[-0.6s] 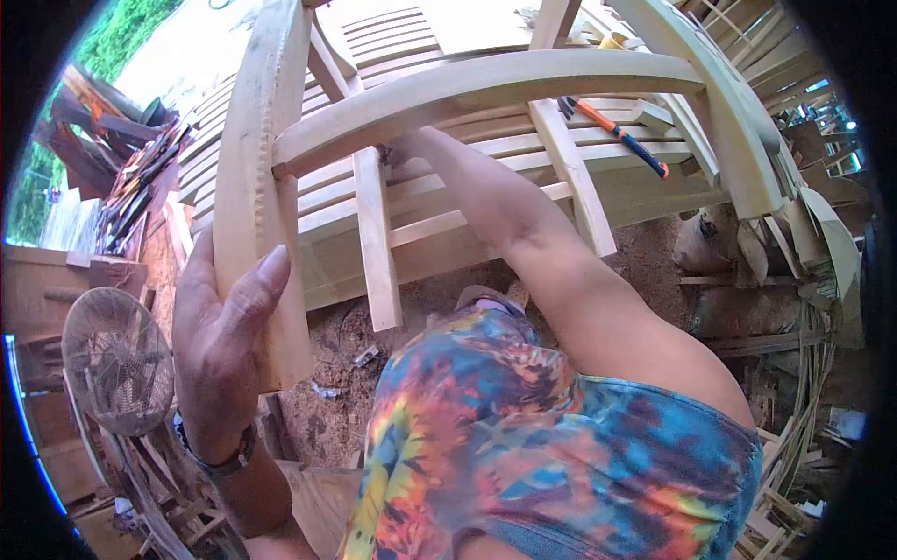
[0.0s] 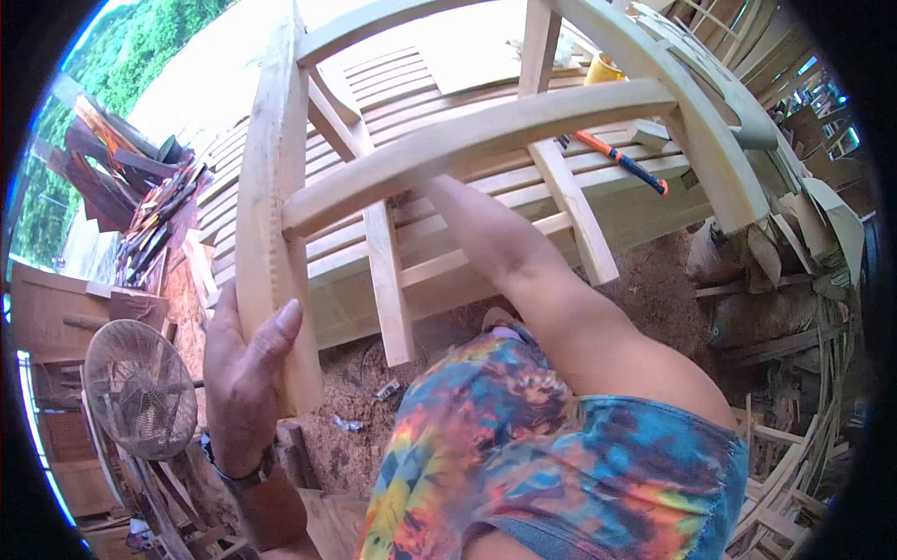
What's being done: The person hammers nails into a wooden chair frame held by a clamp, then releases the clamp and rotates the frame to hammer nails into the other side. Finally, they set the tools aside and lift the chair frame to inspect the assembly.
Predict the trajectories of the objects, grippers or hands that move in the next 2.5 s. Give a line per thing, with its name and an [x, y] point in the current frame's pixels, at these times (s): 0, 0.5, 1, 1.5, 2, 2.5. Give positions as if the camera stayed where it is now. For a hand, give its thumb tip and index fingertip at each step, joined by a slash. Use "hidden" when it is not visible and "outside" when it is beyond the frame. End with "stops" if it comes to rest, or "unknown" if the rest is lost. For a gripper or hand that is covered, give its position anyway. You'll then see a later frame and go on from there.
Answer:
wooden chair frame: [455, 143] [455, 157] [459, 154] [462, 162] [465, 172] [439, 160]
left hand: [288, 307]/[277, 266] [283, 317]/[276, 275] [286, 317]/[273, 281] [285, 320]/[275, 280] [265, 345]/[281, 321] [505, 365]/[518, 344]
right hand: [366, 172]/[361, 170] [384, 187]/[382, 186] [380, 205]/[381, 204] [374, 208]/[377, 207] [553, 184]/[553, 175] [691, 182]/[697, 164]

